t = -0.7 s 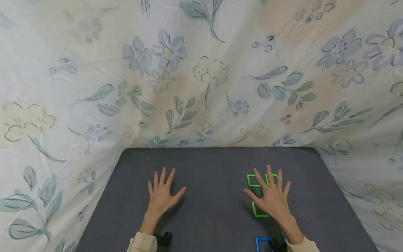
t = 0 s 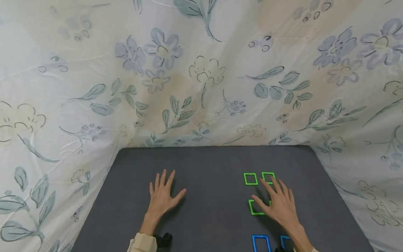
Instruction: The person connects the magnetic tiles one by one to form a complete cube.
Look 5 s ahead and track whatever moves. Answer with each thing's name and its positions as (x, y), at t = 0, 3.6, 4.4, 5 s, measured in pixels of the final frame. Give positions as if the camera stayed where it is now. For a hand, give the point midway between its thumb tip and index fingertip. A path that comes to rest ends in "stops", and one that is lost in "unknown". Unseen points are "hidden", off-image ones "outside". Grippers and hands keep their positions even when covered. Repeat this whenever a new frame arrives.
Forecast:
green square magnetic tile: (251, 179) (206, 181) (199, 193) (199, 194)
right hand: (259, 189) (287, 238) (290, 228) (280, 177)

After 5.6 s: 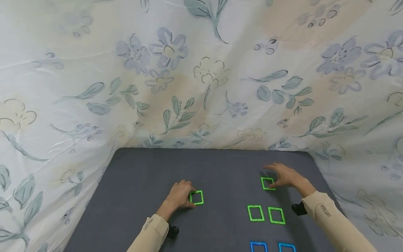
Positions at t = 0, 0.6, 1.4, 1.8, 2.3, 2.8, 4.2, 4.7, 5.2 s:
green square magnetic tile: (268, 183) (268, 181) (268, 183) (244, 183) (217, 191) (204, 195) (202, 195) (201, 195) (199, 197)
left hand: (197, 201) (198, 199) (197, 201) (197, 201) (198, 200) (198, 200) (198, 200) (200, 193) (201, 197)
right hand: (268, 180) (268, 185) (266, 185) (244, 185) (216, 192) (205, 196) (202, 196) (201, 196) (200, 198)

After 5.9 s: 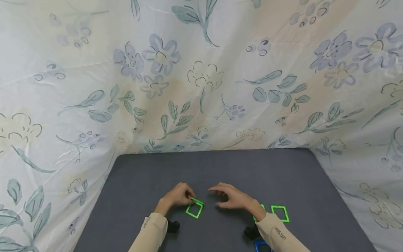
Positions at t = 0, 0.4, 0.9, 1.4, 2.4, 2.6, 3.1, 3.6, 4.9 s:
green square magnetic tile: (259, 211) (259, 211) (259, 211) (258, 213) (240, 200) (229, 197) (208, 198) (202, 205) (201, 207)
right hand: (213, 198) (242, 195) (257, 212) (256, 215) (240, 200) (229, 198) (207, 200) (202, 204) (199, 209)

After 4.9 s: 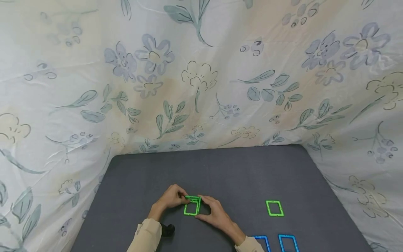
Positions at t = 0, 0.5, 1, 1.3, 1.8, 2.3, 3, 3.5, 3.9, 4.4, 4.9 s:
green square magnetic tile: (191, 208) (191, 209) (190, 209) (190, 210) (189, 211) (189, 212) (191, 217) stops
green square magnetic tile: (192, 199) (193, 199) (192, 198) (191, 201) (190, 202) (188, 202) (184, 211) (184, 217) stops
green square magnetic tile: (198, 205) (199, 205) (198, 205) (198, 206) (198, 207) (197, 207) (193, 205) (189, 207) stops
left hand: (191, 202) (190, 204) (193, 197) (199, 199) (200, 201) (198, 202) (188, 203) (184, 209) stops
right hand: (197, 207) (197, 206) (197, 206) (195, 207) (194, 210) (194, 211) (246, 192) (267, 200) (270, 207) (271, 208) (270, 204)

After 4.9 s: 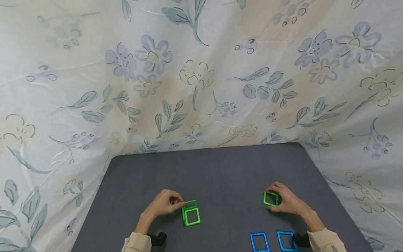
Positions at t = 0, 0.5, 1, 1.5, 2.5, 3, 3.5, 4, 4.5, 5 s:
green square magnetic tile: (271, 199) (271, 198) (234, 196) (204, 208) (196, 214) stops
right hand: (268, 201) (269, 200) (233, 198) (203, 209) (196, 212) (194, 214) stops

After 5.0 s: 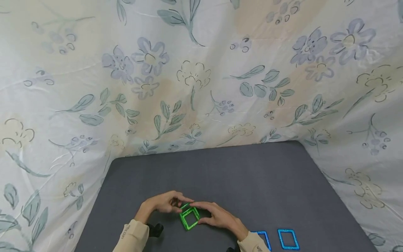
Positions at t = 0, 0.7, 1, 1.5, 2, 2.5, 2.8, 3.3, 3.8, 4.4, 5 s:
green square magnetic tile: (196, 211) (194, 210) (194, 208) (192, 208) stops
blue square magnetic tile: (262, 239) (262, 239) (262, 239) (262, 239) (262, 239) (257, 239) (257, 238) (228, 212) (198, 212) stops
right hand: (195, 215) (199, 206) (199, 204) (215, 199) (252, 236) (253, 243) (253, 238) (226, 212) (197, 211) (195, 214) (195, 214)

